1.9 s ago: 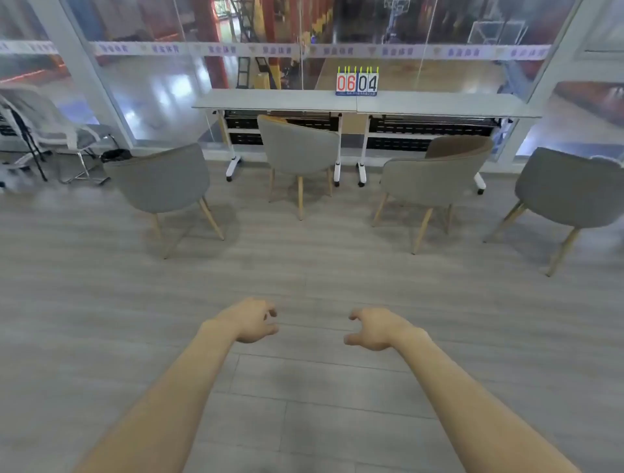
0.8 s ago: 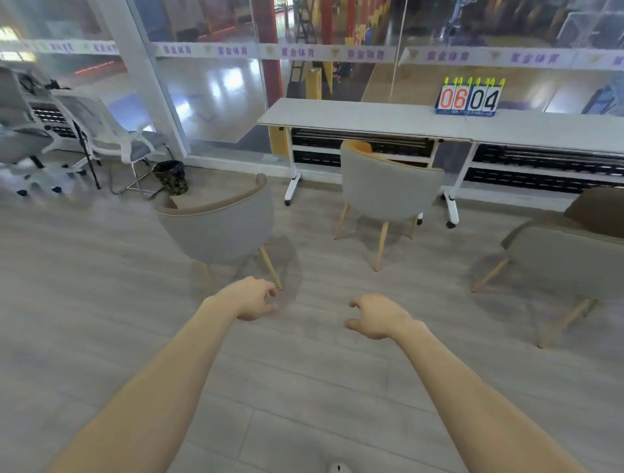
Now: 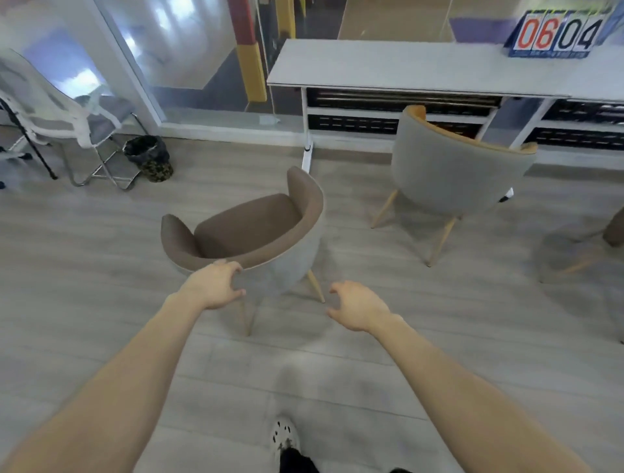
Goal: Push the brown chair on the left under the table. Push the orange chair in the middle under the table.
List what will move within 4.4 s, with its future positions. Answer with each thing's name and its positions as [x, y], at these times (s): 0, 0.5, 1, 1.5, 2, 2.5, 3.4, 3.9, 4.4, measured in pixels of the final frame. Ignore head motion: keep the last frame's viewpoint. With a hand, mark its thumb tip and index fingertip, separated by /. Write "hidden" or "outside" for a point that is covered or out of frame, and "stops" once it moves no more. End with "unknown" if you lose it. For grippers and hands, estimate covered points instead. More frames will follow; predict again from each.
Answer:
brown and grey armchair: [252, 237] [253, 237] [255, 242] [293, 221] [310, 193] [319, 171] [314, 156] [293, 158] [293, 158]
left hand: [246, 292]/[239, 269] [236, 291]/[236, 251] [215, 279]/[236, 260] [224, 237]/[244, 223] [256, 182]/[271, 174] [271, 145]/[286, 142] [312, 124]/[319, 120] [397, 128]/[404, 117] [417, 149]/[432, 144]
right hand: [327, 307]/[333, 292] [291, 262]/[290, 226] [285, 260]/[293, 244] [278, 244]/[295, 223] [300, 185]/[315, 178] [312, 140]/[324, 140] [345, 126]/[351, 128] [445, 146]/[461, 142] [456, 163]/[469, 157]

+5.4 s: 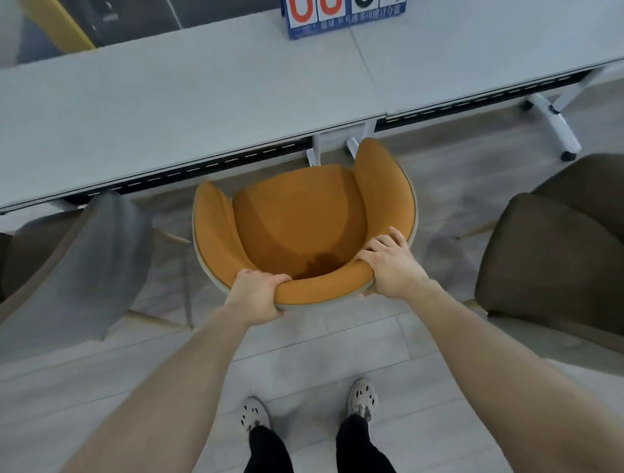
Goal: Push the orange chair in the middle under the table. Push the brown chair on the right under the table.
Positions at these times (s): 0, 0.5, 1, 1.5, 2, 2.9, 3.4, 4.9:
orange and grey armchair: [305, 229] [304, 209] [300, 206] [291, 214] stops
brown and grey armchair: [558, 258] [558, 258] [558, 258] [558, 258] [558, 258] [529, 253] [528, 245] [466, 166]
left hand: [288, 312]/[292, 282] [297, 282]/[298, 255] [314, 285]/[306, 245] [449, 283]/[425, 255] outside/[586, 332] outside outside [518, 192]/[513, 172]
right hand: [357, 299]/[356, 265] [360, 263]/[358, 232] [388, 255]/[381, 221] [542, 277]/[530, 254] outside outside outside [599, 183]/[588, 161]

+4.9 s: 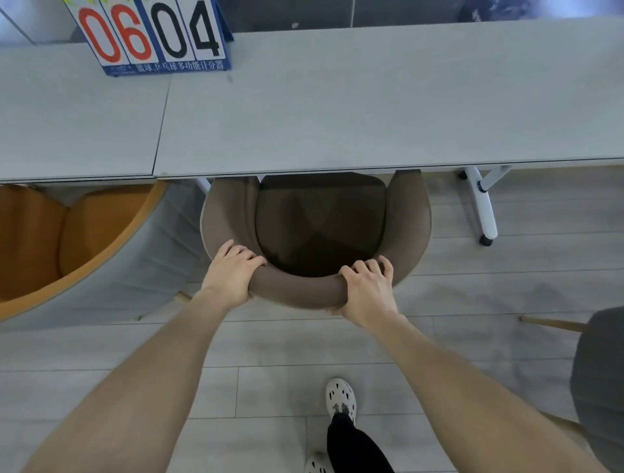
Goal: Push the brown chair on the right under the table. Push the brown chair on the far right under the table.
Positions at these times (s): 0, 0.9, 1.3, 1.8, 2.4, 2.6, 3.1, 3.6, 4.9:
brown and grey armchair: [601, 380] [601, 380] outside outside [592, 351] [568, 326] [545, 258] [527, 215] [540, 203]
left hand: [250, 293]/[263, 268] outside/[474, 426] outside outside outside outside outside outside outside
right hand: [324, 309]/[340, 277] outside outside outside outside outside outside outside outside

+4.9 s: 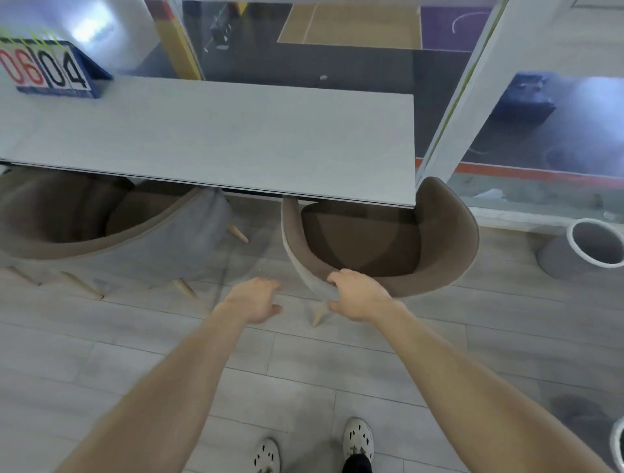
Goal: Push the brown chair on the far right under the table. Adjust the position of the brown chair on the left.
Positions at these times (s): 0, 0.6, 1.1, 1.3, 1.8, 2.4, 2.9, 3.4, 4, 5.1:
left hand: [281, 306]/[277, 283] [17, 341]/[23, 321] outside outside outside outside outside outside outside outside
right hand: [328, 304]/[333, 282] [89, 320]/[110, 292] outside outside outside outside outside outside outside outside

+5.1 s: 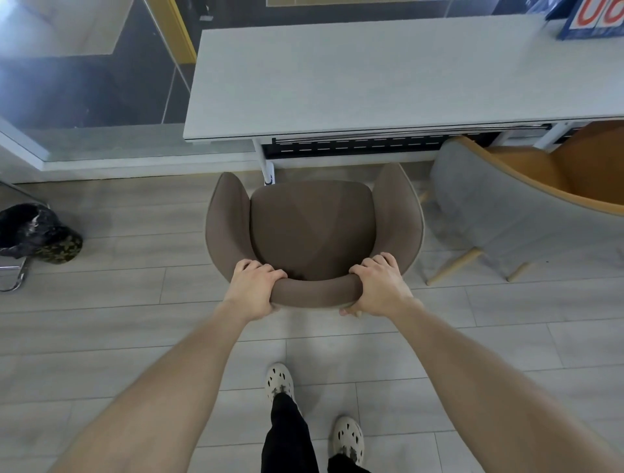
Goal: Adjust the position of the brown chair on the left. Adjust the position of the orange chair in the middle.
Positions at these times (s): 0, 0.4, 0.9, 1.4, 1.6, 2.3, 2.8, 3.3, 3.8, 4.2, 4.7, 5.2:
brown and grey armchair: [314, 237] [315, 235] [316, 238] [315, 238] [315, 238] [305, 235] [259, 239] stops
orange and grey armchair: [534, 195] [534, 195] [534, 195] [534, 195] [534, 195] [534, 195] [534, 195] [539, 189] [517, 199] [517, 215] [513, 241] [504, 228]
left hand: [277, 309]/[283, 284] [282, 313]/[285, 285] [283, 312]/[286, 284] [280, 310]/[286, 284] [278, 308]/[285, 284] [307, 311]/[301, 276] [495, 253]/[481, 228] [600, 236]/[588, 202] [592, 243]/[577, 222] [595, 271]/[583, 250] [603, 318]/[586, 289] [582, 293]/[576, 268]
right hand: [340, 315]/[351, 276] [343, 314]/[353, 277] [340, 313]/[352, 276] [340, 314]/[352, 275] [339, 313]/[352, 276] [378, 300]/[378, 262] [591, 273]/[591, 253] outside outside outside outside outside

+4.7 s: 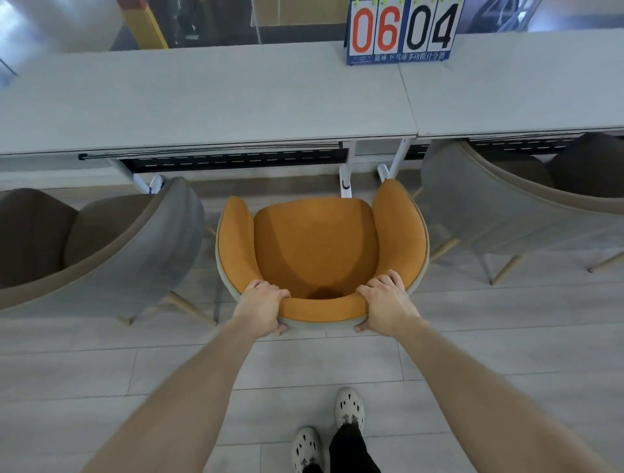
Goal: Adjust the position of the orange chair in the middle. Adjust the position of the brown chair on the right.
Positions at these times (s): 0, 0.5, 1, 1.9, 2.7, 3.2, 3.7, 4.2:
orange and grey armchair: [320, 254] [317, 240] [317, 241] [315, 242] [280, 248] stops
brown and grey armchair: [527, 197] [527, 197] [527, 197] [527, 197] [527, 197] [537, 186] [527, 191] [543, 231]
left hand: [287, 328]/[288, 299] [280, 303]/[286, 279] [280, 303]/[284, 281] [272, 305]/[288, 273] [507, 251]/[497, 225] [543, 219]/[534, 182] [532, 227]/[529, 208] [563, 284]/[559, 262]
right hand: [350, 330]/[357, 297] [342, 308]/[350, 278] [340, 308]/[347, 279] [366, 303]/[370, 268] [608, 255]/[613, 233] [610, 230]/[607, 196] [597, 233]/[598, 216] outside

